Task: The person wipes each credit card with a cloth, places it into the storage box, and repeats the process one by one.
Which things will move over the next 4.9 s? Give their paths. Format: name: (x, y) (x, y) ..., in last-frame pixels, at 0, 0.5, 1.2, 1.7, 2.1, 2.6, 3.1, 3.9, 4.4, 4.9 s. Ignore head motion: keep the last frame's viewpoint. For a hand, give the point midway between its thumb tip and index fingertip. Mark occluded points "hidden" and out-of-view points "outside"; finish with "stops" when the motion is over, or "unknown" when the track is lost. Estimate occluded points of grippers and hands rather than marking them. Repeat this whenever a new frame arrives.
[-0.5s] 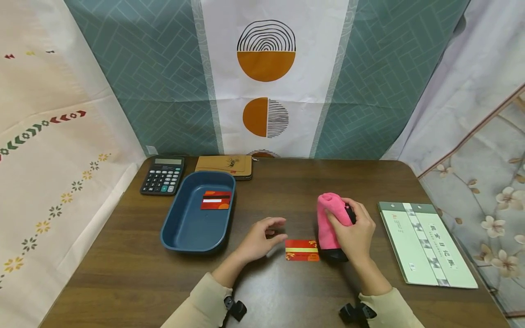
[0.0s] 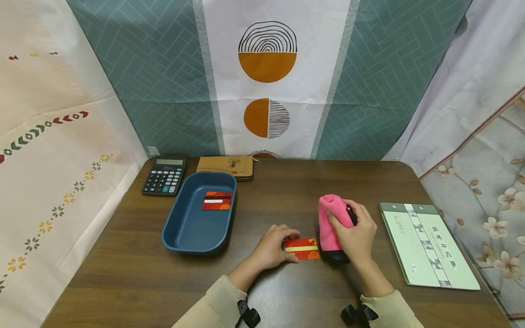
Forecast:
red credit card: (302, 249) (292, 243) (287, 218) (290, 215) (309, 203) (291, 213) (283, 213) (285, 213) (290, 211) (290, 211)
pink and black cloth: (331, 227) (330, 228) (320, 227) (308, 227) (303, 230) (314, 223) (301, 230) (302, 228) (324, 221) (323, 222)
left hand: (298, 248) (287, 244) (278, 215) (285, 211) (286, 212) (281, 211) (282, 212) (283, 211) (275, 208) (274, 212)
right hand: (335, 207) (334, 208) (319, 209) (306, 211) (302, 214) (314, 207) (301, 214) (303, 212) (324, 205) (325, 204)

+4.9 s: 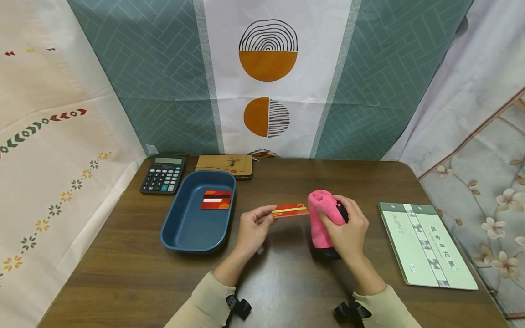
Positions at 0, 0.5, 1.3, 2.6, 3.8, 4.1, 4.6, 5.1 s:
red credit card: (290, 210) (288, 211) (286, 213) (292, 212) (265, 202) (237, 185) (217, 195) hidden
pink and black cloth: (323, 221) (315, 224) (305, 228) (314, 224) (321, 224) (321, 227) (319, 227) hidden
left hand: (274, 212) (275, 208) (282, 212) (280, 213) (249, 196) (221, 180) (201, 189) unknown
right hand: (325, 203) (316, 207) (304, 212) (313, 208) (322, 207) stops

